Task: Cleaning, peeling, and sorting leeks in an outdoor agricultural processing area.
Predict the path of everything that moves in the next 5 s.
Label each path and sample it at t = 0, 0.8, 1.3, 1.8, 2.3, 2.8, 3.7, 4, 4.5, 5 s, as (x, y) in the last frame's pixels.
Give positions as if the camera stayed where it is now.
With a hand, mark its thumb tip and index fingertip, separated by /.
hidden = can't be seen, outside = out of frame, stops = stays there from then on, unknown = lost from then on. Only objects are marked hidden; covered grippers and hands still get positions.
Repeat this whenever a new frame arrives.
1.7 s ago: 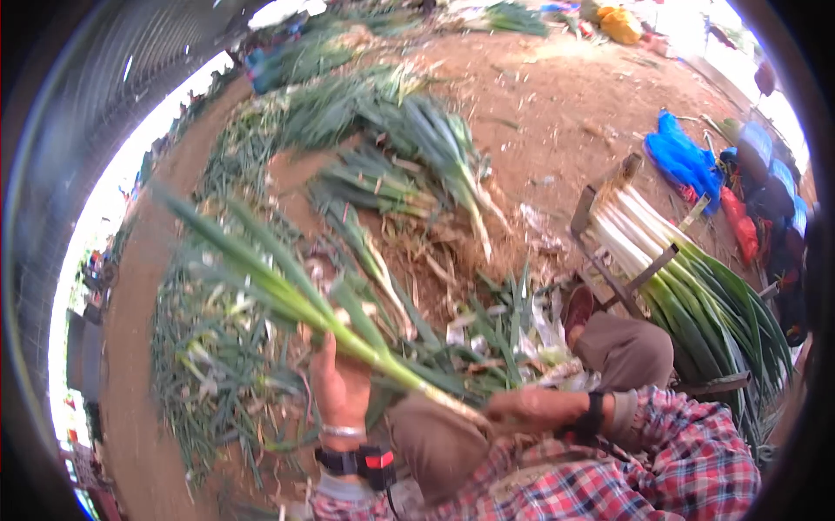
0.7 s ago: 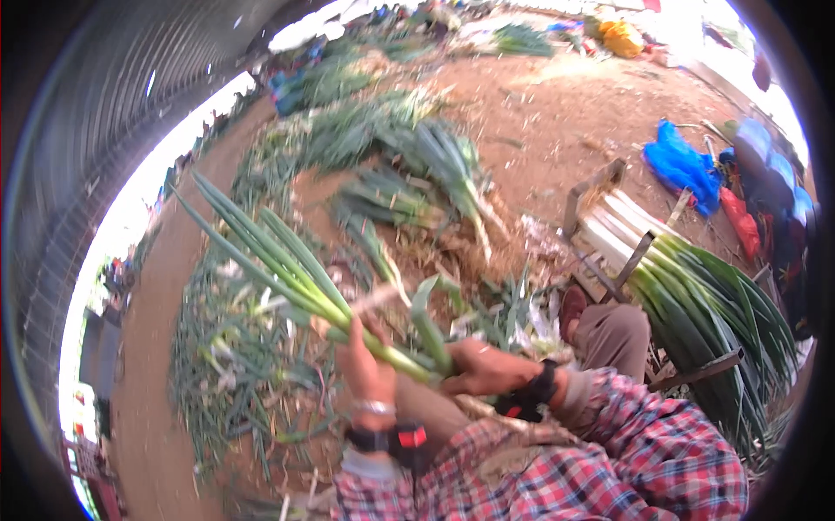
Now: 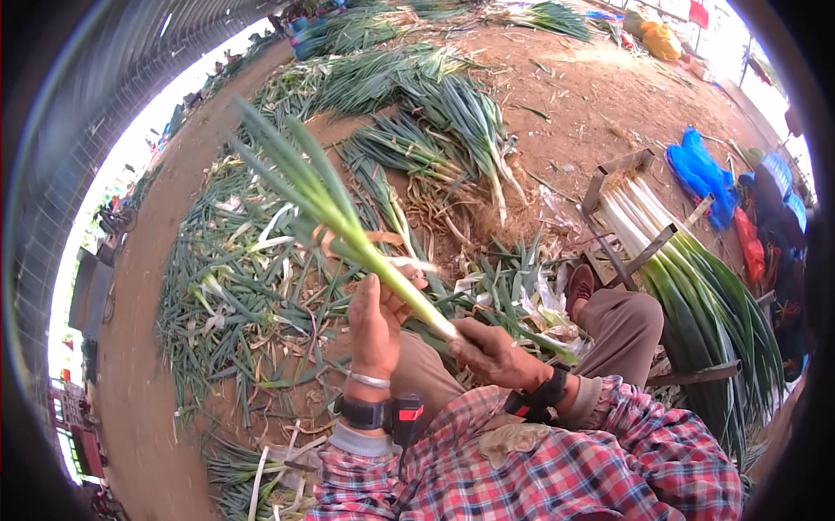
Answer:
leek with straight green leaves: (385, 270) (379, 276) (367, 219) (340, 260) (362, 245) (371, 237) (359, 261) (369, 246) (381, 281) (380, 295)
left hand: (364, 273)/(387, 260) (356, 252)/(348, 243) (247, 396)/(256, 396) (326, 255)/(352, 244) (357, 263)/(379, 250) (378, 264)/(388, 243) (331, 255)/(353, 270) (438, 308)/(429, 324) (357, 243)/(389, 231) (309, 232)/(357, 237)
right hand: (455, 346)/(446, 337) (459, 349)/(452, 331) (456, 311)/(437, 307) (460, 353)/(436, 350) (482, 345)/(453, 346) (486, 340)/(459, 342) (471, 367)/(457, 337) (473, 353)/(468, 318) (439, 355)/(433, 322) (474, 299)/(457, 306)

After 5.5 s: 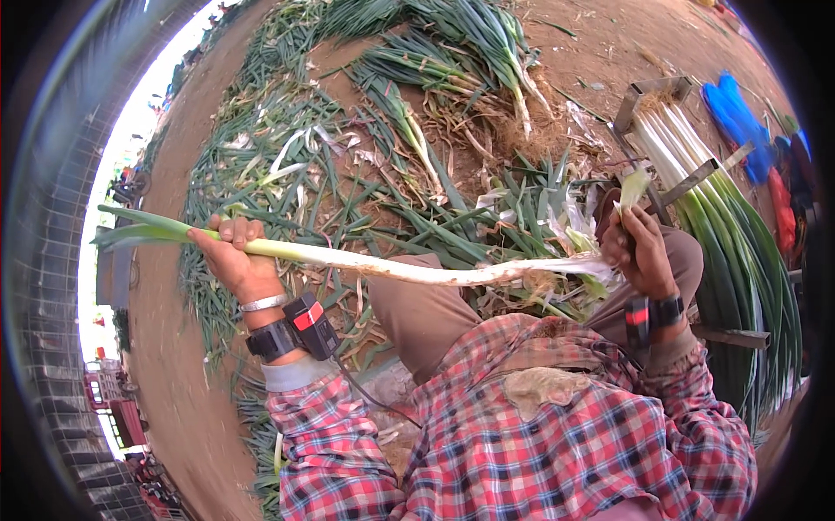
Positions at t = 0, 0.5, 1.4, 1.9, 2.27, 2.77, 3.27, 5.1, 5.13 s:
leek with straight green leaves: (280, 250) (266, 260) (265, 256) (288, 262) (266, 294) (215, 320) (246, 503) hidden hidden
leek with long drooping leaves: (412, 133) (412, 133) (412, 133) (412, 133) (412, 133) (412, 133) (412, 133) (429, 143) (431, 145)
left hand: (188, 231)/(215, 219) (160, 242)/(193, 203) (193, 237)/(203, 207) (214, 226)/(222, 213) (176, 282)/(193, 273) (161, 320)/(171, 302) (235, 498)/(222, 499) (462, 205)/(464, 204) (463, 210)/(468, 211)
right hand: (627, 210)/(617, 222) (404, 299)/(392, 272) (406, 296)/(416, 287) (446, 316)/(441, 303) (568, 301)/(566, 295) (447, 353)/(436, 333) (431, 359)/(419, 354) (450, 171)/(453, 177) (446, 170)/(446, 177)

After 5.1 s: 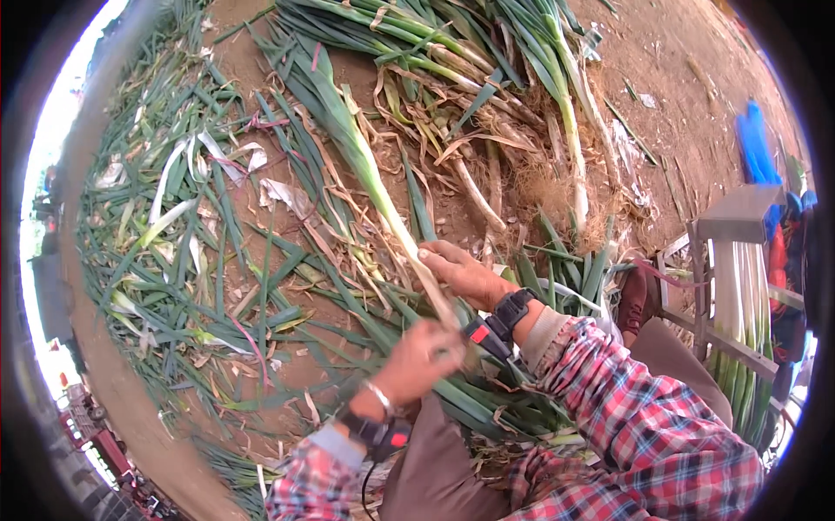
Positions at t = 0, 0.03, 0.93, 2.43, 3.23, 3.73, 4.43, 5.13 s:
leek with long drooping leaves: (384, 203) (389, 215) outside outside outside outside outside outside
left hand: (451, 342)/(451, 329) (459, 371)/(462, 358) outside outside unknown
right hand: (424, 260)/(424, 259) (418, 265)/(415, 265) outside outside outside outside (517, 478)/(521, 462) outside

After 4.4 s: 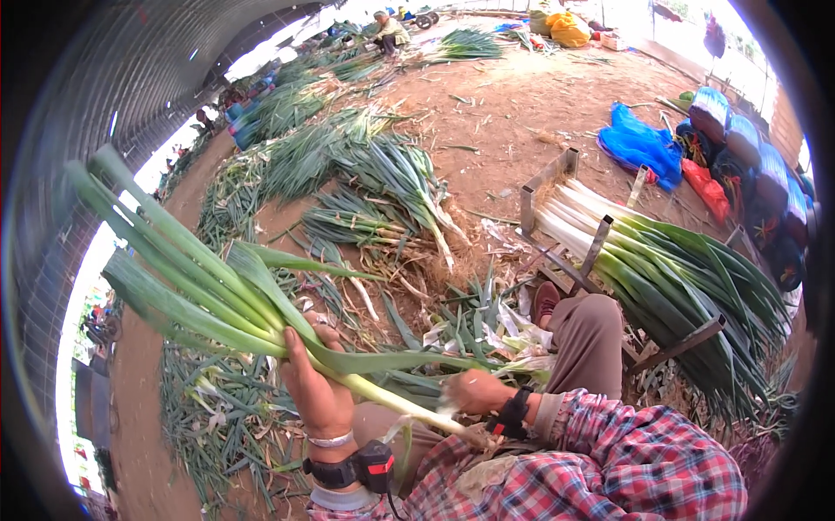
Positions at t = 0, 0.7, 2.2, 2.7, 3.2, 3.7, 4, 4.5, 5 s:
leek with long drooping leaves: (333, 369) (319, 363) (281, 381) (298, 388) (226, 397) (267, 392) (294, 390) (237, 399) (273, 432)
left hand: (275, 335)/(299, 317) (290, 341)/(297, 320) (237, 353)/(248, 348) (258, 362)/(269, 354) (160, 381)/(179, 376) (204, 371)/(220, 356) (247, 366)/(256, 351) (230, 366)/(239, 367) (262, 397)/(272, 394)
right hand: (454, 401)/(458, 395) (353, 395)/(348, 372) (440, 379)/(434, 363) (387, 425)/(377, 419) (529, 374)/(519, 362) (399, 417)/(394, 406) (425, 427)/(429, 416) (360, 395)/(353, 368) (488, 169)/(487, 173)

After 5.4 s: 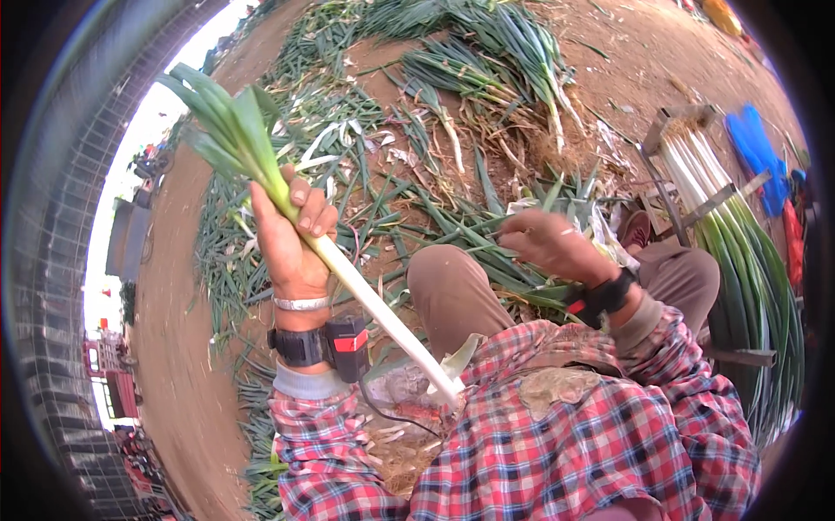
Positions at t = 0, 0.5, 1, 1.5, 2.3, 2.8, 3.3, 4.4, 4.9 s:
leek with long drooping leaves: (313, 237) (343, 185) (352, 191) (332, 192) (308, 205) (320, 221) (321, 221) (310, 231) (318, 223)
left hand: (254, 179)/(291, 164) (256, 114)/(291, 92) (251, 110)/(283, 92) (210, 133)/(234, 126) (202, 178)/(238, 161) (227, 194)/(251, 154) (248, 196)/(257, 174) (243, 226)/(247, 188) (280, 212)/(277, 200)
right hand: (514, 249)/(512, 235) (451, 290)/(464, 271) (490, 295)/(488, 280) (522, 284)/(520, 267) (500, 291)/(495, 257) (466, 296)/(466, 282) (453, 286)/(464, 275) (436, 272)/(448, 258) (416, 286)/(421, 267)

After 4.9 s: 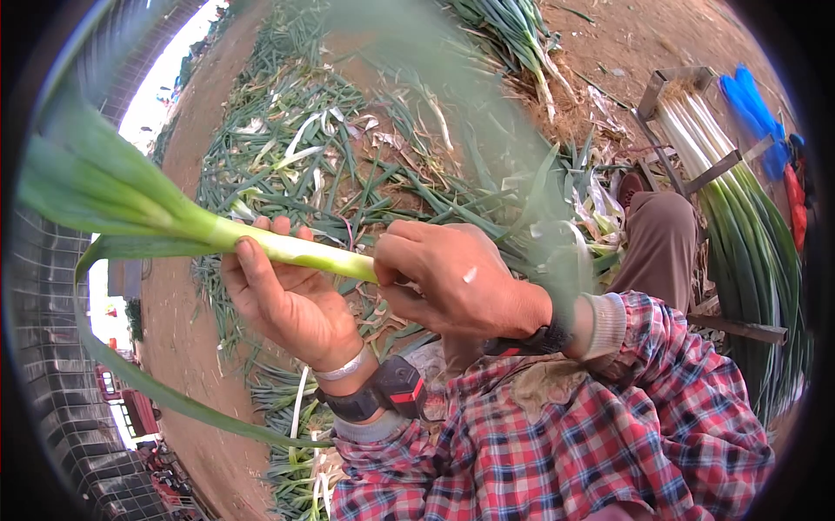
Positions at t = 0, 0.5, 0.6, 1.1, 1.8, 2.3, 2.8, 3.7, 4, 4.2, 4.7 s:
leek with long drooping leaves: (280, 247) (335, 242) (329, 233) (318, 237) (274, 273) (266, 272) (308, 248) (769, 127) hidden hidden (749, 187)
left hand: (239, 246)/(238, 229) (270, 219)/(283, 190) (279, 215)/(289, 186) (254, 206)/(276, 183) (166, 261)/(190, 185) (161, 251)/(187, 182) (195, 259)/(214, 243) (485, 144)/(493, 139) (577, 138)/(575, 136) (570, 148)/(567, 148) (557, 161)/(554, 165)
right hand: (393, 295)/(395, 275) (404, 294)/(410, 273) (414, 296)/(419, 276) (492, 298)/(482, 286) (485, 275)/(475, 254) (520, 225)/(520, 234) (538, 268)/(533, 251) unknown

